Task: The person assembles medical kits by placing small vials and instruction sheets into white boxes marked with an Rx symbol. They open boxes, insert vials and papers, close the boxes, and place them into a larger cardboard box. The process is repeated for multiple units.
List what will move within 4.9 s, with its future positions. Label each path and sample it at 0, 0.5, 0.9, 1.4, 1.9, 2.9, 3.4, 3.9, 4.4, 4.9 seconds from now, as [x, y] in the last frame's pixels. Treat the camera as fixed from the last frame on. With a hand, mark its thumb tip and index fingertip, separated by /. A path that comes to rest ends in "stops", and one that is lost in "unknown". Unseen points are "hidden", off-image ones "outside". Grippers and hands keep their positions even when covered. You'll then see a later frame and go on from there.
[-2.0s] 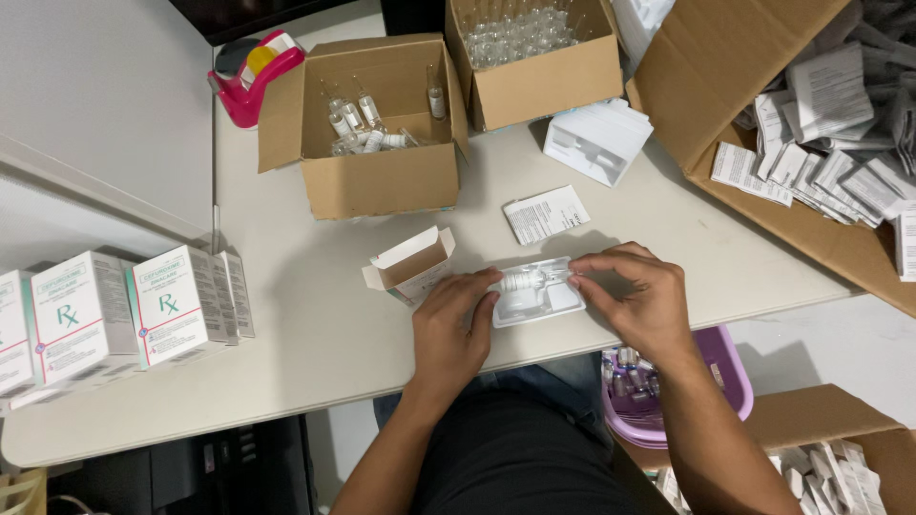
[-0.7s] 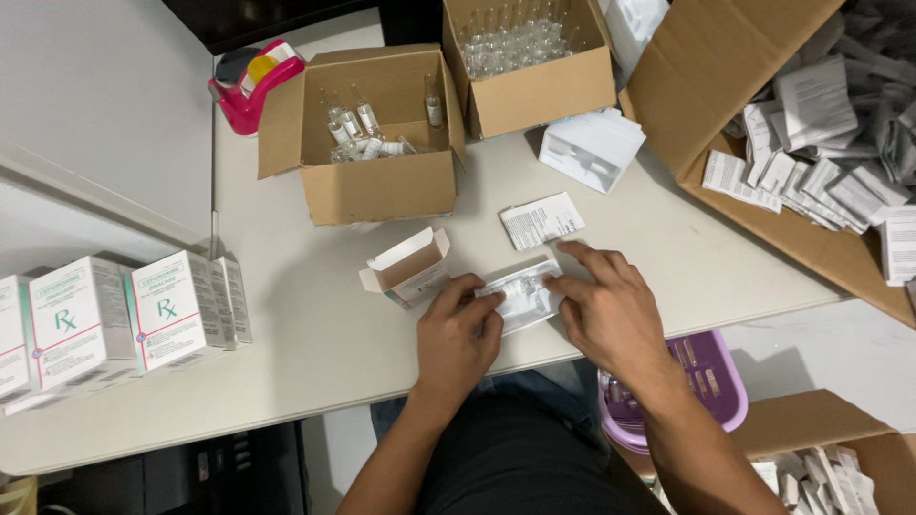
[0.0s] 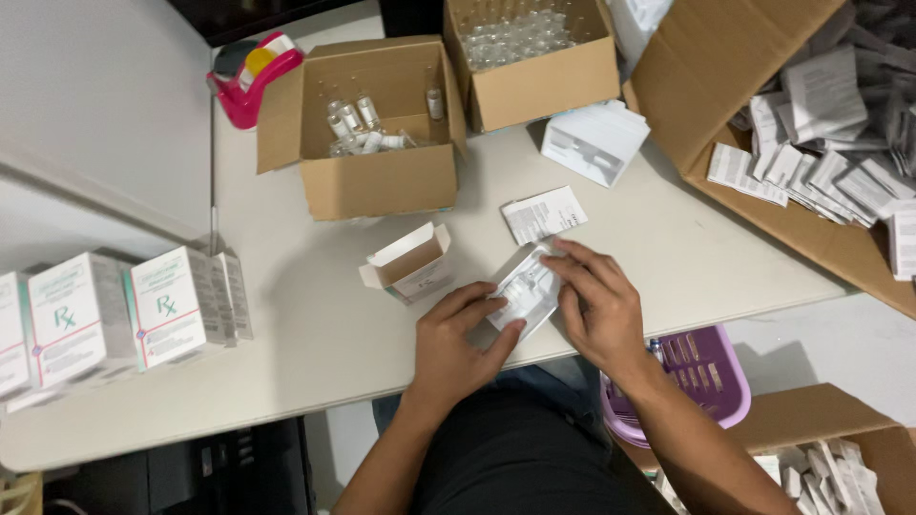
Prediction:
white plastic tray: [525, 290] [543, 284] [537, 306] stops
blue-capped vial: hidden hidden hidden hidden hidden hidden [663, 320] [558, 274] [633, 236] [626, 213]
blue-capped vial: hidden hidden hidden hidden hidden hidden [644, 335] [541, 297] [557, 280] [583, 300]
blue-capped vial: hidden hidden hidden hidden hidden hidden [631, 352] [505, 300] [517, 278] [536, 284]
left hand: [519, 326]/[503, 301] [535, 337]/[531, 286] [652, 423]/[647, 376] [660, 429]/[644, 396] [666, 431]/[654, 393] [636, 442]/[635, 410] [643, 365]/[624, 296] [533, 303]/[538, 268] [548, 283]/[558, 261] [566, 288]/[576, 275]
right hand: [564, 281]/[544, 261] [665, 344]/[663, 339] [620, 378]/[638, 360] [584, 366]/[597, 358] [571, 346]/[575, 346] [656, 374]/[641, 372] [625, 374]/[651, 331] [572, 312]/[560, 291] [636, 248]/[634, 214] [599, 309]/[590, 256]

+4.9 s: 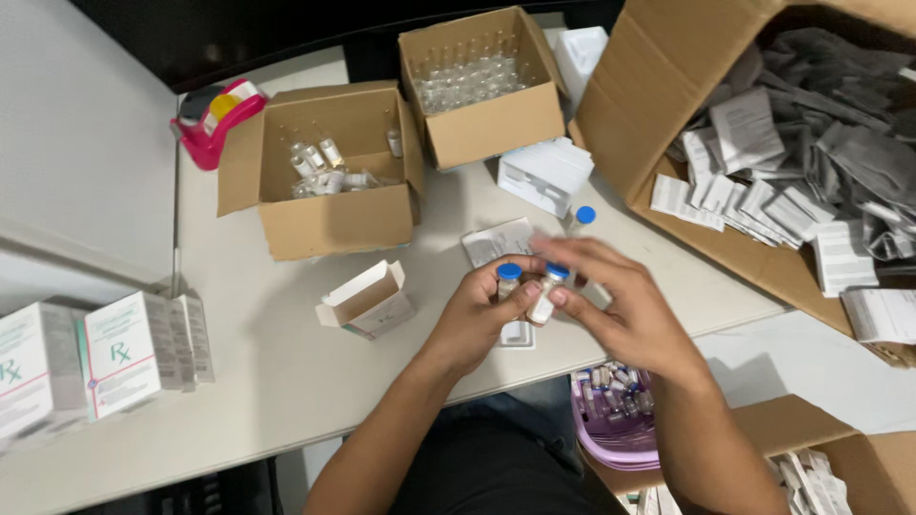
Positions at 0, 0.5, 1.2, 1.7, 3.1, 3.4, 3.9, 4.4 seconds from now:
white plastic tray: [515, 318] [515, 318] [515, 318] [515, 318] [498, 296] [499, 293] [490, 289] [478, 292]
folded instruction sheet: [499, 242] [499, 242] [499, 242] [499, 242] [499, 242] [499, 242] [499, 242] [485, 230]
blue-capped vial: [548, 292] [589, 253] [577, 237] stops
blue-capped vial: [508, 282] [498, 282] [555, 298] [580, 283] [508, 307] [510, 305] [499, 297] [484, 304]
left hand: [534, 283]/[543, 273] [486, 259]/[514, 264] [481, 279]/[525, 270] [500, 311]/[502, 317] [504, 331]/[500, 306] [501, 330]/[499, 306] [495, 327]/[498, 300] [502, 330]/[479, 310]
right hand: [560, 297]/[550, 251] [575, 256]/[585, 234] [528, 334]/[563, 269] [553, 312]/[599, 249] [513, 340]/[514, 327] [510, 349]/[511, 328] [508, 329]/[506, 316] [506, 259]/[475, 212]

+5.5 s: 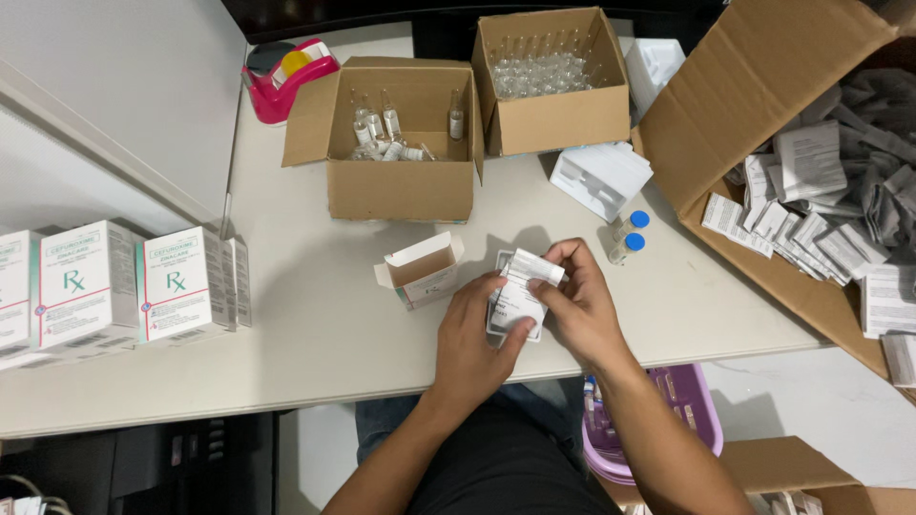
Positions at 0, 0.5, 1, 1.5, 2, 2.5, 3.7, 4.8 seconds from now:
white plastic tray: [511, 300] [514, 303] [511, 319] [513, 317] [507, 312] [506, 309] [515, 385] [540, 353]
folded instruction sheet: [524, 292] [527, 303] [510, 316] [512, 314] [506, 310] [506, 306] [515, 376] [540, 345]
small white Rx box: [422, 272] [422, 272] [422, 272] [422, 272] [422, 272] [422, 272] [464, 288] [480, 352]
left hand: [531, 324]/[501, 278] [552, 343]/[510, 297] [526, 351]/[497, 293] [509, 350]/[492, 295] [493, 319]/[487, 282] [489, 324]/[482, 298] [462, 335]/[449, 245] [492, 394]/[494, 308]
right hand: [531, 282]/[543, 252] [524, 290]/[517, 249] [526, 305]/[514, 275] [519, 325]/[518, 307] [506, 348]/[503, 305] [506, 341]/[483, 294] [538, 409]/[496, 363] [546, 384]/[510, 345]

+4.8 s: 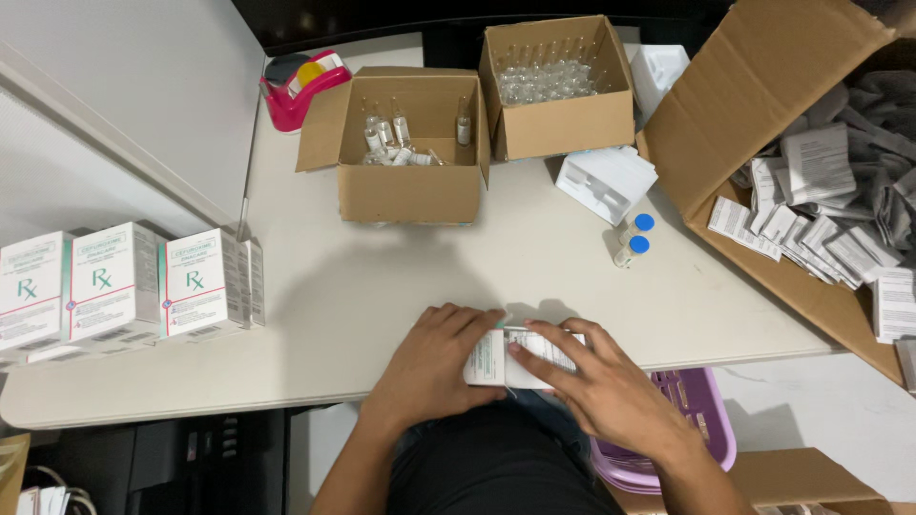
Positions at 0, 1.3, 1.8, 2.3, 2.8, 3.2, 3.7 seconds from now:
white plastic tray: [544, 360] [550, 338] [557, 326] [538, 323] [517, 319] hidden hidden
folded instruction sheet: [544, 352] [545, 330] [553, 322] [536, 322] [516, 323] hidden hidden
small white Rx box: [484, 358] [512, 344] [527, 345] [524, 341] [520, 323] [509, 324] [510, 324]
left hand: [496, 401]/[498, 315] [531, 374]/[513, 297] [539, 365]/[520, 299] [540, 361]/[516, 296] [541, 353]/[482, 297] [543, 350]/[484, 291] [538, 356]/[477, 302]
right hand: [550, 392]/[515, 352] [538, 347]/[551, 311] [552, 338]/[563, 309] [541, 338]/[543, 323] [554, 336]/[573, 303] [531, 340]/[537, 321] [533, 340]/[539, 323]

